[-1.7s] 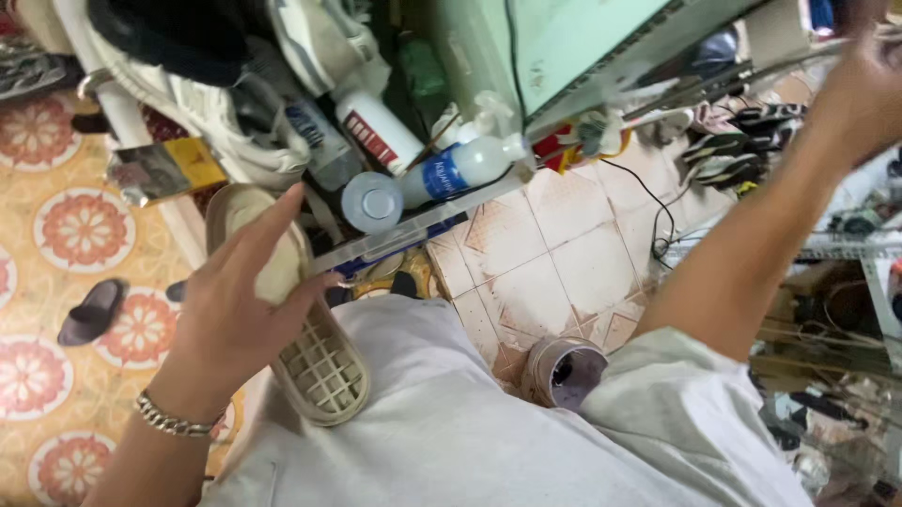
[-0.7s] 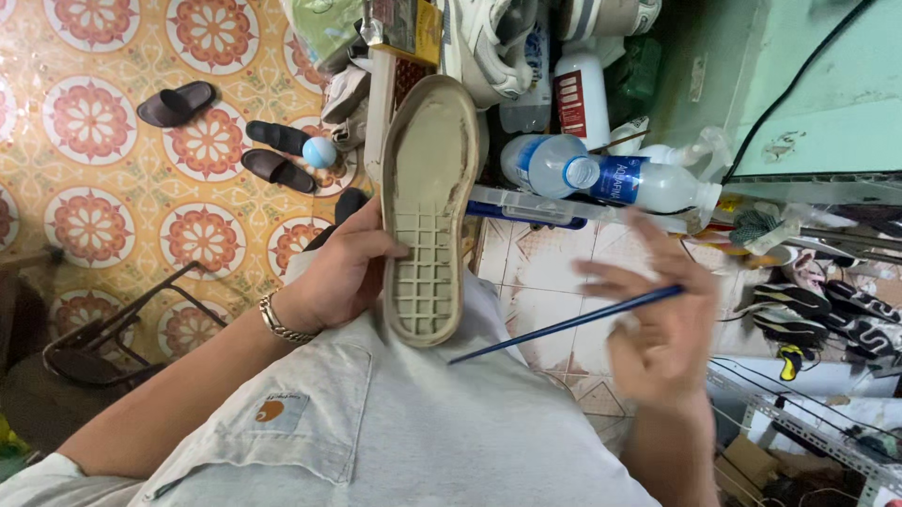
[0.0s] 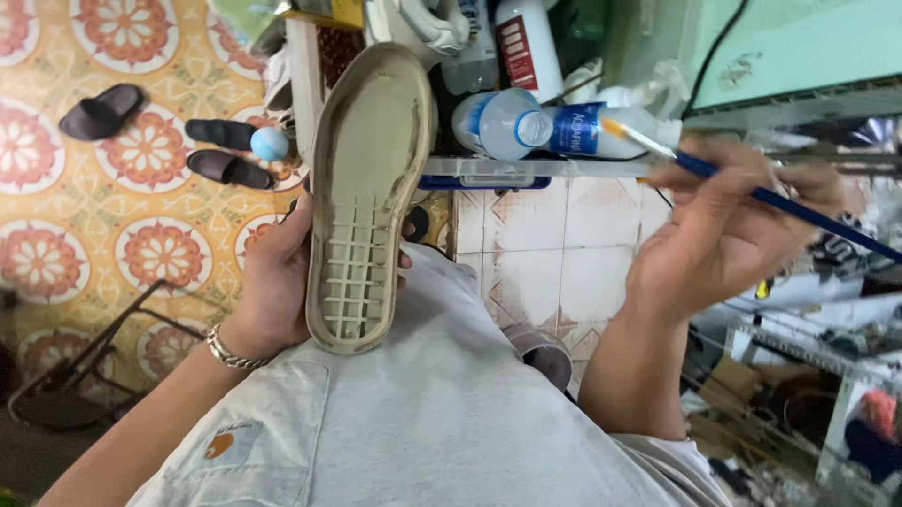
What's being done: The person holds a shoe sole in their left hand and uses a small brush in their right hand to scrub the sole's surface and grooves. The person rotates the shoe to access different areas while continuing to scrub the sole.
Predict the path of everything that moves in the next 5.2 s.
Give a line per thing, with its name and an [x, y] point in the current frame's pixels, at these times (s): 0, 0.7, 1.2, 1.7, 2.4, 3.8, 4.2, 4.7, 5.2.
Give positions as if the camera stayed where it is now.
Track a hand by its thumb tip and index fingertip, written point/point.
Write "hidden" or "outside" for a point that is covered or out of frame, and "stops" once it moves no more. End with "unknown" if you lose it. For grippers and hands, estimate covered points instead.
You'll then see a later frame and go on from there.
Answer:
beige rubber shoe sole: [364, 197] [322, 199] [353, 185] [362, 181] [378, 191] [340, 226] stops
blue-handled paintbrush: [754, 192] [627, 185] [642, 166] [652, 155] [716, 207] [434, 240] [438, 260] [453, 254] [460, 264]
left hand: [309, 193]/[397, 222] [260, 168]/[350, 225] [282, 161]/[382, 202] [296, 161]/[392, 211] [321, 164]/[404, 212] [290, 192]/[378, 241] [292, 192]/[378, 242] [294, 196]/[372, 256] [293, 192]/[379, 253]
right hand: [746, 168]/[772, 175] [552, 127]/[575, 131] [603, 131]/[599, 137] [591, 124]/[598, 117] [768, 211]/[764, 208] [419, 233]/[432, 240] [407, 240]/[428, 249] [417, 236]/[432, 239] [429, 236]/[436, 253]

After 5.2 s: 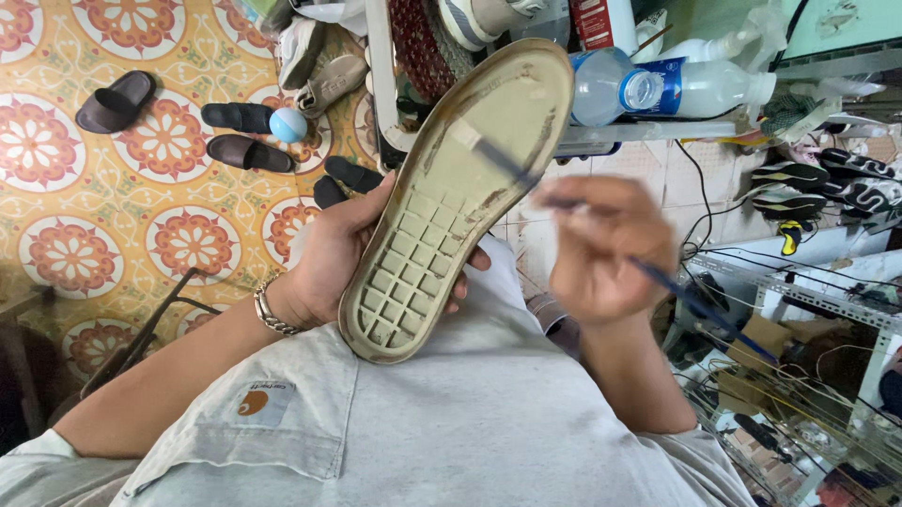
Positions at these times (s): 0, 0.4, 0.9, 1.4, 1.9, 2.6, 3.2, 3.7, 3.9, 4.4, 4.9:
beige rubber shoe sole: [447, 201] [451, 195] [456, 192] [452, 181] [457, 194] [461, 202] [466, 204] [465, 208] [454, 211] stops
blue-handled paintbrush: [606, 237] [638, 207] [613, 243] [588, 270] [859, 178] [818, 122] [874, 152] [768, 186] [658, 179] [627, 208] [604, 234]
left hand: [396, 173]/[482, 231] [395, 167]/[480, 220] [398, 164]/[485, 220] [393, 153]/[486, 203] [402, 165]/[483, 212] [406, 174]/[482, 225] [418, 158]/[499, 224] [421, 159]/[500, 217] [410, 165]/[488, 220] [403, 167]/[484, 223] [400, 170]/[484, 230]
right hand: [567, 210]/[580, 227] [610, 181]/[623, 190] [560, 222]/[585, 233] [557, 270]/[582, 267] [888, 166]/[891, 168] [741, 89]/[750, 88] outside [776, 173]/[787, 181] [641, 164]/[665, 172] [602, 197]/[628, 204] [573, 222]/[595, 229]

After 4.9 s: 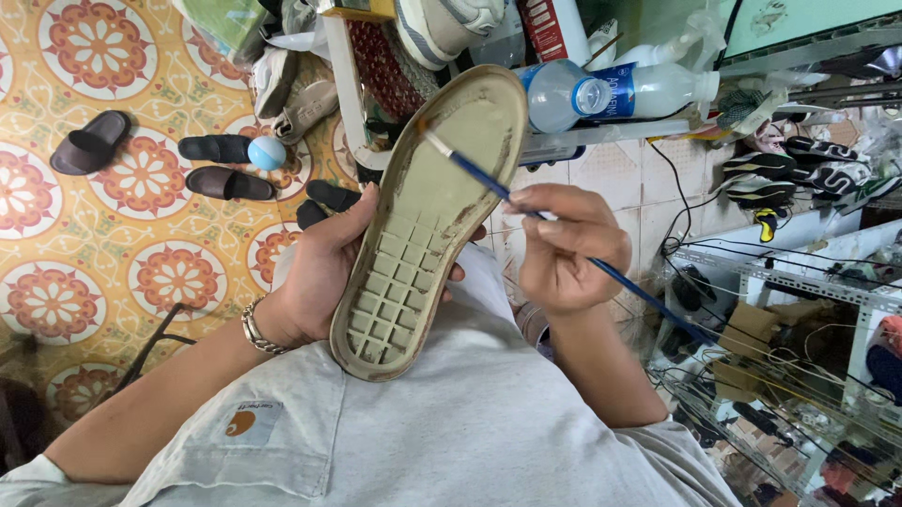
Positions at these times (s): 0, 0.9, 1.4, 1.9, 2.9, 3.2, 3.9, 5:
blue-handled paintbrush: [564, 231] [575, 245] [581, 240] [789, 173] [810, 130] [788, 150] [627, 236] [619, 217]
left hand: [369, 186]/[456, 238] [373, 184]/[459, 241] [374, 183]/[458, 237] [376, 179]/[462, 235] [387, 178]/[441, 196] [398, 185]/[441, 199] [384, 191]/[428, 191] [378, 184]/[425, 201]
right hand: [534, 223]/[555, 227] [538, 221]/[552, 232] [538, 233]/[563, 237] [768, 149]/[822, 135] [864, 125]/[876, 116] [837, 144]/[849, 142] [593, 207]/[603, 211] [581, 180]/[592, 185]

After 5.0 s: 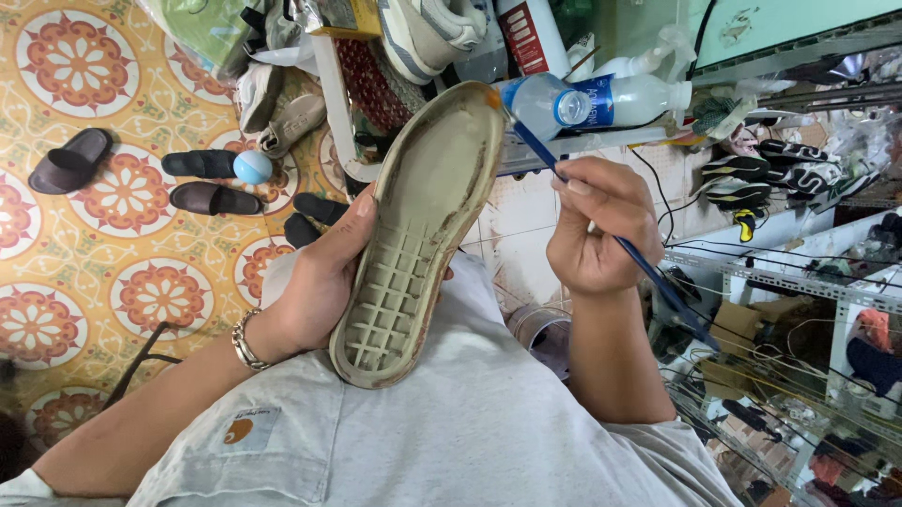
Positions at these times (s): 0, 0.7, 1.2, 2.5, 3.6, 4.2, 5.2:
blue-handled paintbrush: [603, 223] [664, 215] [666, 213] [744, 162] [769, 167] [669, 216] [645, 279]
left hand: [371, 197]/[417, 212] [374, 205]/[423, 187] [367, 205]/[417, 174] [366, 196]/[419, 191] [385, 197]/[430, 206] [388, 200]/[437, 176] [382, 200]/[433, 178]
right hand: [566, 189]/[577, 193] [600, 174]/[607, 179] [605, 179]/[622, 184] [720, 130]/[726, 141] [820, 166]/[832, 176] [644, 196]/[668, 196] [568, 246]/[579, 249]

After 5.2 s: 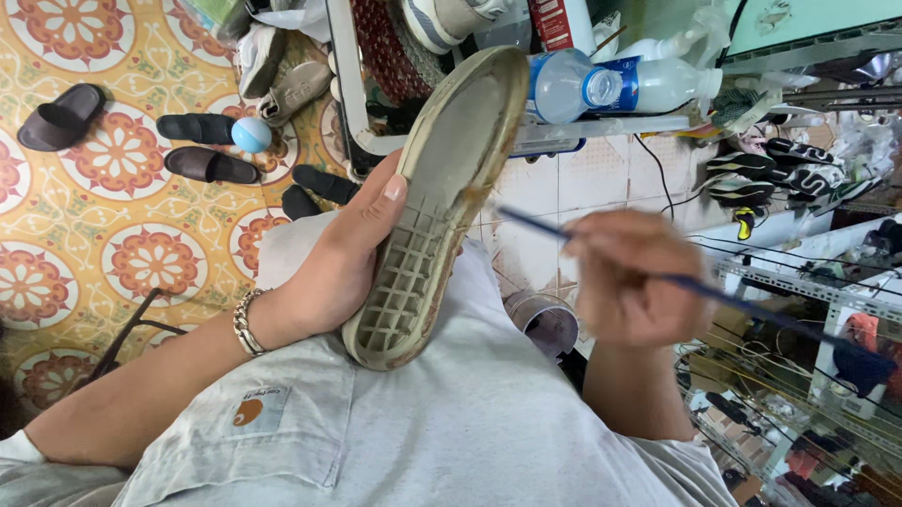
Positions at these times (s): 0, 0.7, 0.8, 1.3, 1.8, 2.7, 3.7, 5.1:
beige rubber shoe sole: [437, 210] [442, 210] [443, 212] [441, 212] [438, 212] [436, 208] [440, 212] [408, 219]
blue-handled paintbrush: [669, 276] [703, 217] [717, 209] [684, 235] [718, 233] [719, 92] [792, 171] [528, 246]
left hand: [400, 177]/[451, 157] [406, 181]/[454, 150] [408, 184]/[457, 160] [402, 184]/[453, 161] [398, 182]/[450, 159] [395, 169]/[444, 156] [395, 167]/[472, 224] [364, 174]/[437, 229]
right hand: [590, 237]/[602, 241] [651, 170]/[673, 188] [664, 159]/[686, 177] [624, 193]/[634, 189] [646, 187]/[658, 185] [643, 73]/[653, 66] [848, 159]/[855, 169] [499, 245]/[507, 233]

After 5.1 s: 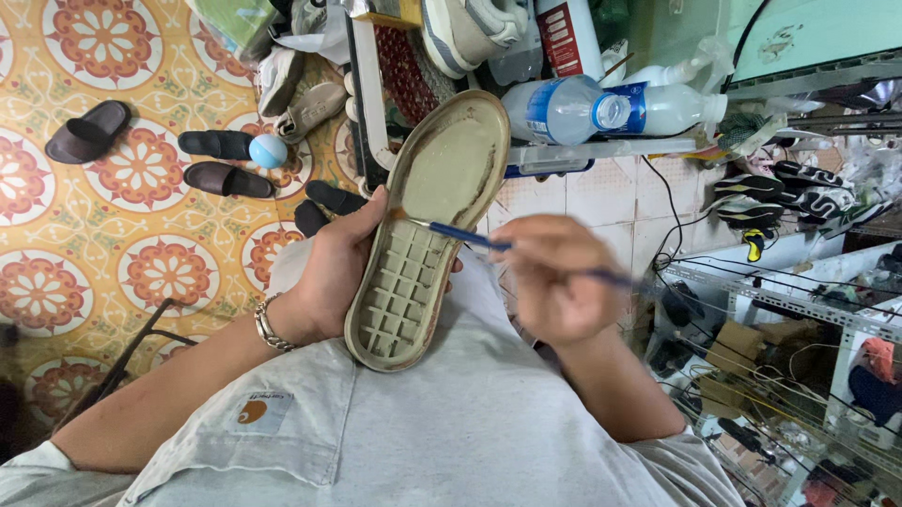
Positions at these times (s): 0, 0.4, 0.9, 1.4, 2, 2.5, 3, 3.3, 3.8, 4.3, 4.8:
blue-handled paintbrush: [543, 258] [559, 247] [564, 239] [575, 226] [644, 231] [803, 149] [799, 121] [836, 135] [827, 177] [641, 171] [641, 197]
right hand: [514, 256]/[523, 245] [510, 218]/[513, 219] [511, 211]/[514, 206] [526, 199]/[530, 192] [598, 219]/[607, 219] [788, 119]/[808, 118] [726, 88]/[748, 82] [894, 118]/outside outside/[896, 183] [614, 150]/[627, 153] [593, 170]/[610, 167]

